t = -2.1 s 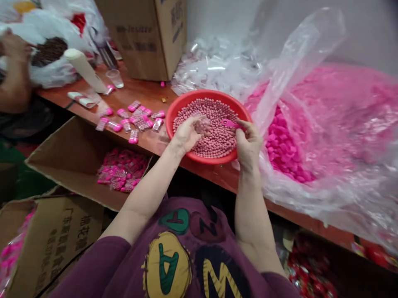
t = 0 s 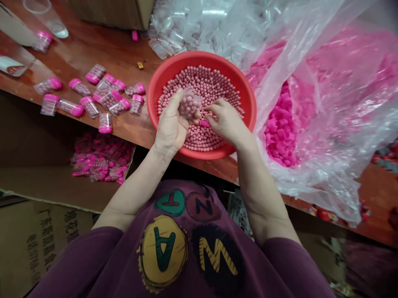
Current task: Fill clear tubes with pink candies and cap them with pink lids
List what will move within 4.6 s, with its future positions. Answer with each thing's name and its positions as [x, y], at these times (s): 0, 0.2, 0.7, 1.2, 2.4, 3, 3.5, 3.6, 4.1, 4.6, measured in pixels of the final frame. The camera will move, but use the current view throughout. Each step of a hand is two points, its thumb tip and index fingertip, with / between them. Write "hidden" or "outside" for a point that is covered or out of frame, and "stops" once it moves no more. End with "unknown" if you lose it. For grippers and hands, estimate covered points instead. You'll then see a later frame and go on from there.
clear candy tube: [190, 105] [194, 108] [198, 111] [199, 116] [204, 119] [204, 116] [204, 121] [193, 112] hidden hidden
pink plastic lid: [204, 123] [204, 119] [205, 102] [206, 109] [211, 111] [210, 109] [208, 115] [198, 105] hidden hidden
left hand: [176, 80]/[192, 91] [185, 82]/[199, 95] [203, 107]/[203, 103] [204, 112]/[208, 113] [213, 116]/[214, 115] [213, 120]/[216, 113] [217, 120]/[212, 118] [204, 111]/[203, 106] [84, 141]/[75, 137] unknown
right hand: [206, 115]/[201, 113] [199, 121]/[196, 122] [211, 110]/[204, 95] [209, 115]/[200, 111] [200, 126]/[207, 105] [202, 124]/[210, 100] [199, 127]/[204, 104] [191, 128]/[200, 93] [191, 122]/[189, 103] [195, 124]/[192, 118]

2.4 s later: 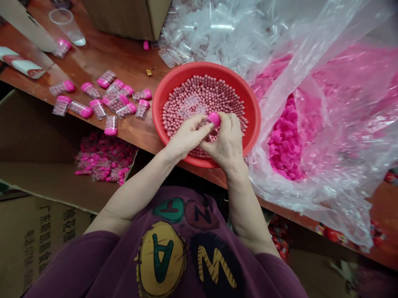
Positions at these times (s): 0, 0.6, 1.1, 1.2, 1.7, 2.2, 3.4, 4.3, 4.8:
clear candy tube: [206, 127] [206, 124] [206, 129] [196, 119] hidden hidden hidden hidden hidden
pink plastic lid: [213, 119] [212, 117] [211, 122] [201, 113] hidden hidden hidden hidden hidden
clear candy tube: [190, 105] [190, 105] [190, 105] [190, 105] [190, 105] hidden [193, 101] [212, 130] [211, 126]
left hand: [215, 124]/[216, 124] [215, 128]/[218, 122] [219, 128]/[214, 126] [207, 119]/[206, 114] [88, 141]/[80, 137] unknown
right hand: [202, 133]/[210, 113] [204, 131]/[213, 108] [201, 134]/[207, 112] [193, 135]/[204, 101] [194, 128]/[192, 110] [198, 130]/[195, 125] [262, 99]/[244, 94] [280, 140]/[278, 128] [264, 134]/[261, 130]

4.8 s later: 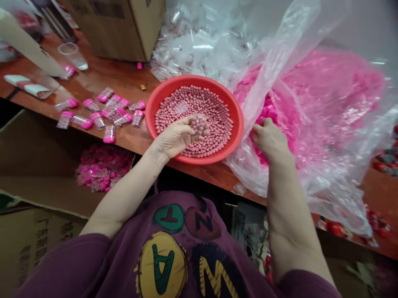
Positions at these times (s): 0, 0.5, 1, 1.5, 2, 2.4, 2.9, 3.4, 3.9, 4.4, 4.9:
pink plastic lid: hidden [283, 105] [204, 120] [207, 113] [201, 118] [198, 121] [200, 120] [196, 123] [195, 117] [197, 120] [200, 117]
left hand: [196, 134]/[203, 122] [197, 120]/[204, 118] [199, 120]/[204, 123] [198, 119]/[204, 120] [201, 122]/[205, 123] [202, 121]/[202, 124] [204, 120]/[201, 124] [203, 122]/[199, 125] [198, 118]/[198, 118] [201, 117]/[198, 120] [202, 117]/[199, 116]
right hand: [251, 133]/[248, 130] [271, 112]/[278, 111] [207, 123]/[207, 119] [211, 117]/[209, 117] [206, 121]/[198, 118] [205, 128]/[195, 121] [192, 137]/[194, 112] [188, 135]/[194, 114] [186, 132]/[193, 107] [187, 134]/[195, 110] [190, 134]/[197, 107]

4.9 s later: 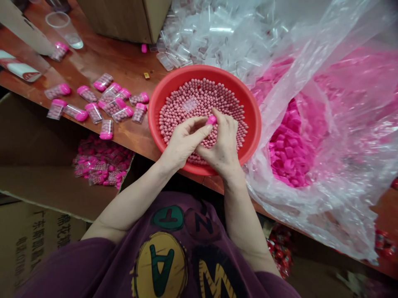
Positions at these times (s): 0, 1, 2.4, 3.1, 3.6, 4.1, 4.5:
clear candy tube: [206, 128] [200, 134] [201, 136] [89, 141] hidden hidden hidden
pink plastic lid: [211, 121] [209, 122] [205, 129] [98, 136] hidden hidden hidden
clear candy tube: [190, 105] [190, 105] [190, 105] [190, 105] [197, 108] [205, 111] [212, 113]
clear candy tube: hidden hidden hidden [199, 121] [201, 126] [206, 131] [211, 135]
left hand: [216, 123]/[211, 120] [205, 119]/[208, 122] [212, 125]/[211, 125] [86, 135]/[88, 128] [192, 103]/[195, 102] [200, 114]/[202, 114] [213, 117]/[218, 116]
right hand: [197, 138]/[209, 108] [190, 141]/[207, 112] [193, 141]/[201, 123] [197, 129]/[200, 115] [199, 128]/[197, 126] [201, 127]/[198, 126] [228, 122]/[226, 106]

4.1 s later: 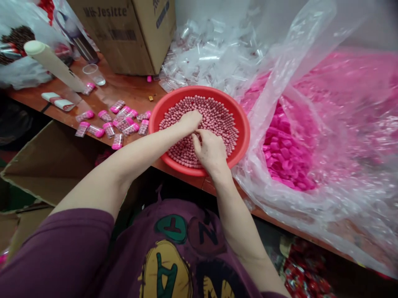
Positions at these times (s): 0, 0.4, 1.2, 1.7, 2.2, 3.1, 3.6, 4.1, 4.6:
clear candy tube: [194, 120] [200, 122] [196, 132] [197, 133] [193, 143] [194, 143] [199, 142] [197, 140] [196, 139]
left hand: [196, 124]/[198, 125] [202, 124]/[205, 123] [196, 133]/[199, 130] [196, 133]/[200, 129] [197, 135]/[194, 139] [201, 135]/[200, 136] [206, 137]/[206, 135] stops
right hand: [194, 134]/[193, 134] [215, 128]/[212, 115] [204, 120]/[199, 118] [208, 127]/[201, 123] [199, 139]/[196, 139] [279, 145]/[283, 144] [211, 140]/[204, 130] [209, 137]/[207, 130] [206, 141]/[198, 139]

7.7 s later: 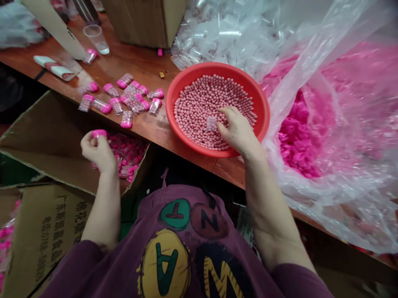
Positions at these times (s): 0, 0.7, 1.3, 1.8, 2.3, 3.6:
clear candy tube: [212, 124] [220, 115] hidden hidden [244, 118] [226, 121]
pink plastic lid: hidden hidden hidden hidden [301, 162] [246, 116]
left hand: [101, 134]/[95, 133] [213, 121]/[222, 104] [208, 112]/[208, 114] [214, 125]/[216, 126] [241, 127]/[248, 124] [229, 122]/[233, 117]
right hand: [218, 123]/[212, 112] [229, 107]/[221, 112] [318, 170]/[308, 168] [320, 176]/[313, 173] [299, 159]/[296, 155] [251, 124]/[256, 116]

